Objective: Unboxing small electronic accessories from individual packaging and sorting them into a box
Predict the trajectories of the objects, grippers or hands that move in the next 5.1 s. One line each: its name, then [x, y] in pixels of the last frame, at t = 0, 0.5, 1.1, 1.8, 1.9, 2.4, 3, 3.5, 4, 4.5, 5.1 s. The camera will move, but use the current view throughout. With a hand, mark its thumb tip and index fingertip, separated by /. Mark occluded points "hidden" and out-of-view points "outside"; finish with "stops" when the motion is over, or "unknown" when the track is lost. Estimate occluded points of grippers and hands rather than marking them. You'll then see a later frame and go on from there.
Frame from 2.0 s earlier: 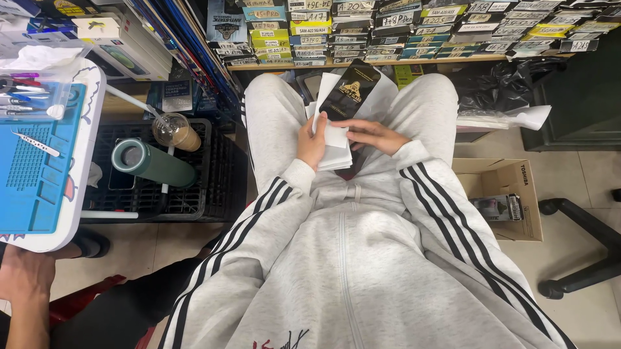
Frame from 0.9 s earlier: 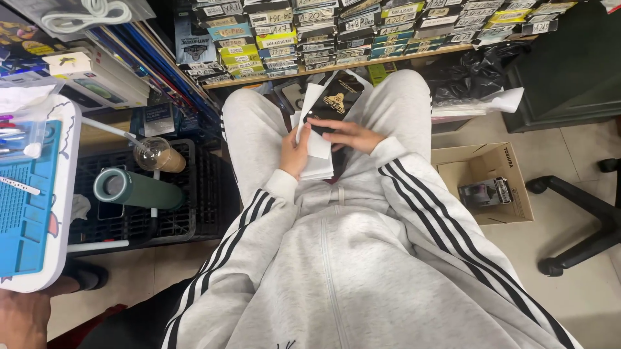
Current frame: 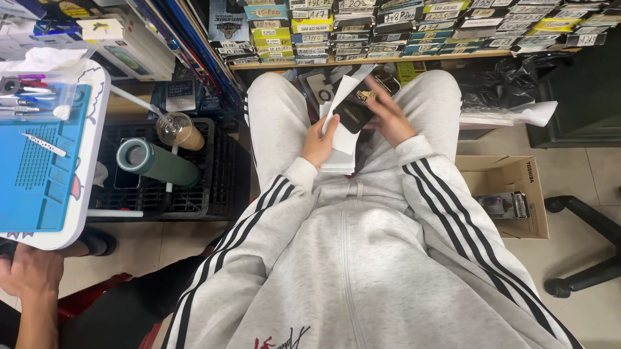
black screen protector with gold logo: [366, 99] [366, 97] [363, 97] [358, 94] [358, 94] [351, 89] [369, 98] [366, 98] [372, 98] [366, 109] [391, 82]
white paper sleeve: [341, 124] [340, 124] [339, 124] [337, 123] [338, 125] [333, 122] [345, 124] [342, 125] [346, 129] [346, 138] [353, 144]
stack of white sleeves: [339, 155] [337, 154] [337, 154] [337, 152] [336, 151] [335, 147] [339, 154] [338, 153] [339, 157] [330, 149] [334, 130]
left hand: [341, 114]/[344, 112] [337, 116]/[341, 114] [338, 115]/[344, 117] [334, 112]/[337, 110] [336, 112]/[338, 110] [328, 111]/[331, 108] [343, 116]/[346, 114] [340, 114]/[343, 112] [344, 116]/[348, 115] [338, 114]/[344, 123] [351, 125]/[353, 129]
right hand: [365, 100]/[366, 79] [348, 122]/[340, 105] [347, 124]/[336, 109] [349, 120]/[340, 105] [359, 105]/[353, 90] [349, 120]/[339, 101] [369, 96]/[384, 67] [372, 93]/[378, 73] [375, 94]/[376, 91] [367, 101]/[367, 97] [399, 80]/[395, 82]

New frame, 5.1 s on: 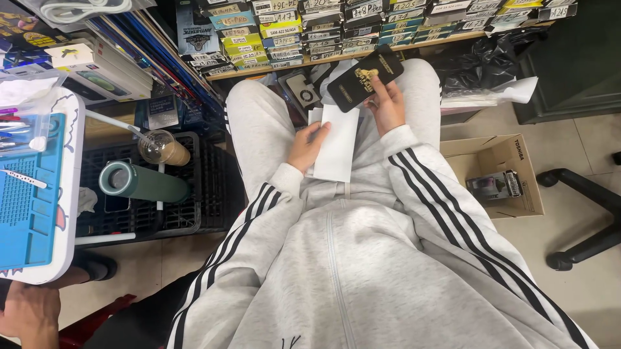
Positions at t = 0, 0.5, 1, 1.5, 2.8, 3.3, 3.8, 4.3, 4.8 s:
black screen protector with gold logo: [366, 78] [361, 81] [351, 94] [339, 99] hidden hidden hidden hidden hidden
white paper sleeve: [336, 143] [336, 143] [332, 147] [330, 144] [481, 187] [482, 189] stops
stack of white sleeves: [315, 131] [315, 132] [313, 129] [310, 127] [328, 141] [327, 143] [325, 143] [324, 138] [328, 135]
left hand: [332, 125]/[335, 127] [331, 124]/[335, 126] [328, 124]/[332, 127] [325, 121]/[329, 124] [322, 120]/[335, 122] [320, 123]/[332, 126] [319, 124]/[331, 124] [322, 127]/[323, 112] [325, 119]/[318, 109]
right hand: [373, 74]/[370, 77] [367, 78]/[364, 79] [352, 91]/[351, 87] [350, 93]/[347, 86] [493, 189]/[496, 189] [487, 197]/[488, 197] [489, 192]/[510, 189] [395, 86]/[389, 81] [347, 100]/[347, 91]

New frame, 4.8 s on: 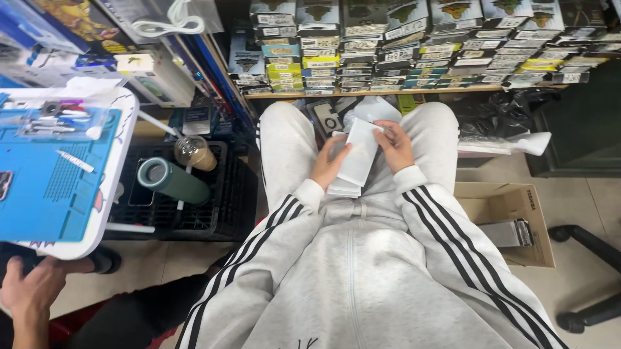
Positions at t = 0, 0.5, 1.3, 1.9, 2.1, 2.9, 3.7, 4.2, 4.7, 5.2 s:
black screen protector with gold logo: hidden hidden [403, 115] [366, 130] [364, 127] [366, 129] [366, 130] [363, 126] [361, 126] [356, 122]
left hand: [353, 145]/[347, 136] [359, 154]/[356, 156] [353, 146]/[352, 159] [353, 144]/[350, 160] [348, 142]/[347, 158] [351, 144]/[349, 160] [352, 144]/[351, 159] [349, 143]/[350, 154] [345, 143]/[347, 153] [341, 140]/[343, 153]
right hand: [375, 130]/[375, 123] [365, 134]/[365, 137] [416, 110]/[411, 116] [379, 123]/[384, 103] [354, 140]/[343, 131] [353, 143]/[344, 131] [373, 124]/[381, 103] [361, 129]/[366, 109] [350, 140]/[343, 130] [350, 145]/[340, 133]

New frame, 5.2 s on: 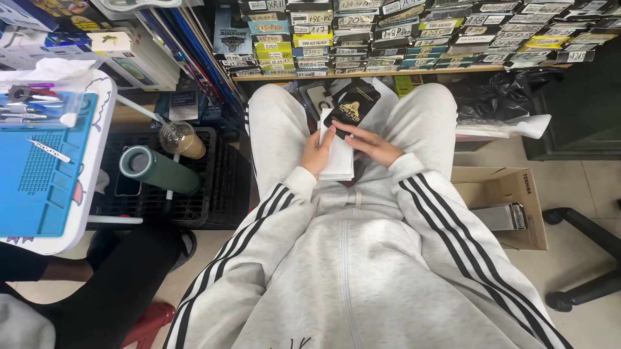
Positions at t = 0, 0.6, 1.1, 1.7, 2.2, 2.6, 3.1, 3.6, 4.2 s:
black screen protector with gold logo: [351, 109] [349, 107] [354, 108] [356, 108] [357, 111] [359, 112] [363, 116] [360, 113] [360, 112]
right hand: [344, 133]/[334, 120] [342, 136]/[334, 122] [362, 115]/[362, 95] [368, 109]/[367, 92] [344, 134]/[335, 116] [357, 120]/[363, 96] [371, 108]/[386, 85] [356, 117]/[358, 98] [353, 125]/[350, 107]

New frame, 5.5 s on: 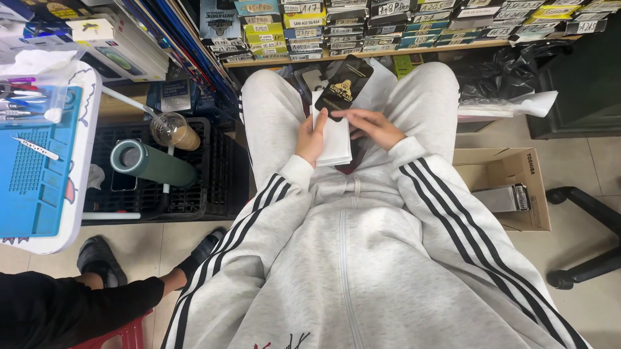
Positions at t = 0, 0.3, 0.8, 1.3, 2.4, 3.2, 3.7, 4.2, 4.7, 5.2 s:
black screen protector with gold logo: [343, 88] [358, 99] [355, 99] [355, 101] [354, 99] [347, 96] [353, 98] [344, 91] [353, 98] [359, 104]
left hand: [327, 110]/[333, 114] [341, 113]/[344, 127] [339, 115]/[341, 128] [338, 117]/[339, 130] [339, 111]/[340, 128] [332, 113]/[336, 125] [335, 114]/[338, 129] [326, 113]/[332, 124] [336, 115]/[339, 129] [341, 116]/[341, 134]
right hand: [346, 112]/[334, 110] [368, 92]/[380, 68] [348, 108]/[345, 91] [339, 126]/[331, 108] [360, 100]/[371, 76] [341, 123]/[335, 100] [361, 99]/[370, 76] [347, 117]/[335, 115] [353, 108]/[356, 83] [367, 94]/[374, 74]

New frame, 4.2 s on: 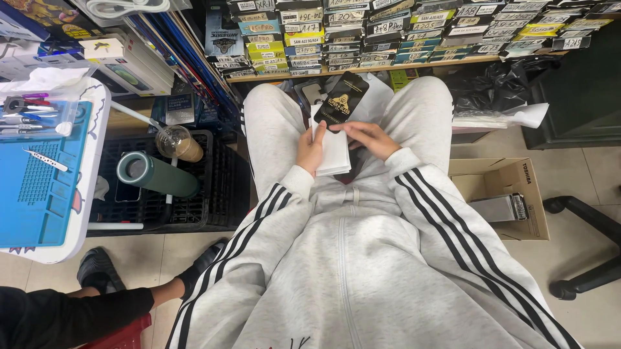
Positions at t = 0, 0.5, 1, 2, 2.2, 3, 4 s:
black screen protector with gold logo: [341, 101] [350, 107] [356, 113] [350, 108] [353, 110] [350, 108] [347, 104]
left hand: [324, 122]/[329, 133] [333, 123]/[336, 137] [339, 125]/[339, 141] [335, 124]/[336, 140] [336, 124]/[337, 140] [332, 123]/[336, 137] [329, 120]/[334, 132]
right hand: [344, 125]/[332, 123] [349, 116]/[352, 93] [363, 103]/[369, 84] [338, 125]/[337, 103] [339, 129]/[332, 116] [350, 115]/[345, 102] [362, 104]/[360, 89]

